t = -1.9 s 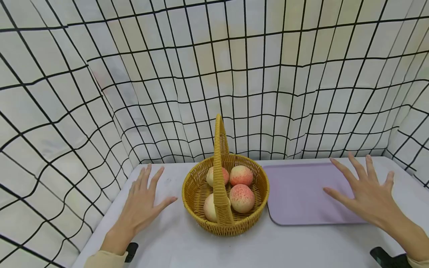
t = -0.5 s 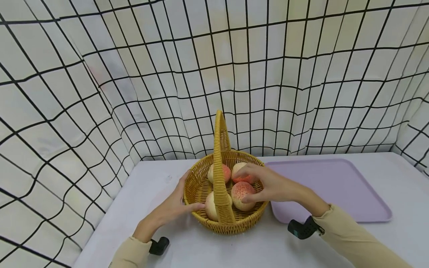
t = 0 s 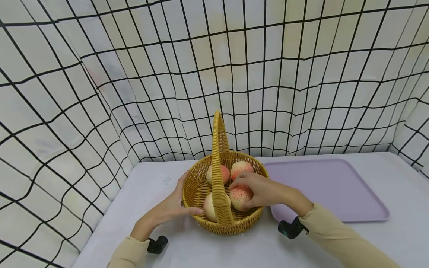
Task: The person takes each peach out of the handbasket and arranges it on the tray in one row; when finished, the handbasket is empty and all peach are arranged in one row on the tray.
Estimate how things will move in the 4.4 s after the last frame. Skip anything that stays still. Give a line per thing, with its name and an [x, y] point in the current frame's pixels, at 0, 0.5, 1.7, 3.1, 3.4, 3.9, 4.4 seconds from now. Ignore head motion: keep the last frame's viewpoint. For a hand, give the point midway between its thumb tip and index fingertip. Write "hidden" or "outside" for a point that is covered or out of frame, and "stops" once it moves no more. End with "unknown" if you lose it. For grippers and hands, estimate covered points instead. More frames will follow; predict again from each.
pink and cream peach: [241, 198] [240, 199] [288, 162] [281, 183] stops
pink and cream peach: [242, 171] [242, 171] [242, 171] [242, 171] [242, 171] [242, 171] [242, 183]
right hand: [227, 199] [225, 202] [271, 162] [265, 182] [266, 182] [250, 166] [230, 184]

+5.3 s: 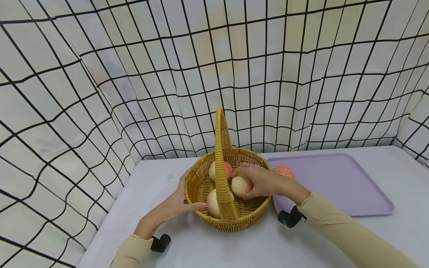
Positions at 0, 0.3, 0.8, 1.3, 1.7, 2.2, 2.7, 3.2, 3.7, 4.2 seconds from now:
pink and cream peach: [243, 185] [248, 186] [239, 186] [241, 184] [273, 160] [318, 170] [314, 178] [310, 178] [308, 177] hidden
right hand: [229, 186] [236, 188] [223, 187] [226, 186] [257, 163] [300, 170] [298, 177] [295, 176] [293, 176] [257, 174]

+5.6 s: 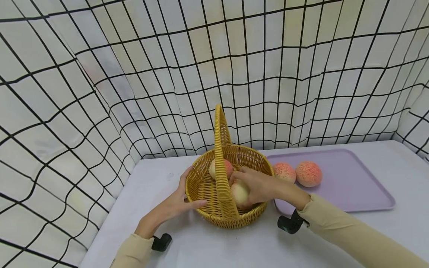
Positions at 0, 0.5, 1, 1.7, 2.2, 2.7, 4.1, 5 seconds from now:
pink and cream peach: [241, 194] [242, 192] [302, 157] [339, 173] [339, 179] [337, 176] stops
right hand: [228, 196] [230, 195] [282, 160] [322, 172] [322, 176] [321, 175] [245, 150] [205, 168]

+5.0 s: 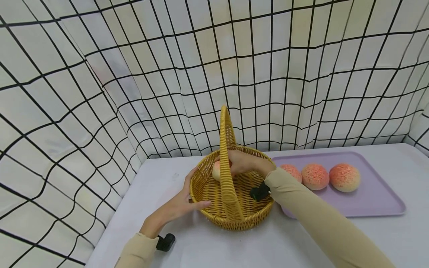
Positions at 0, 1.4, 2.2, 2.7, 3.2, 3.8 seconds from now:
mostly pink peach: [223, 170] [240, 191] [290, 161] [382, 161] [376, 179] [372, 177]
right hand: [211, 169] [227, 192] [273, 164] [363, 161] [357, 178] [355, 175]

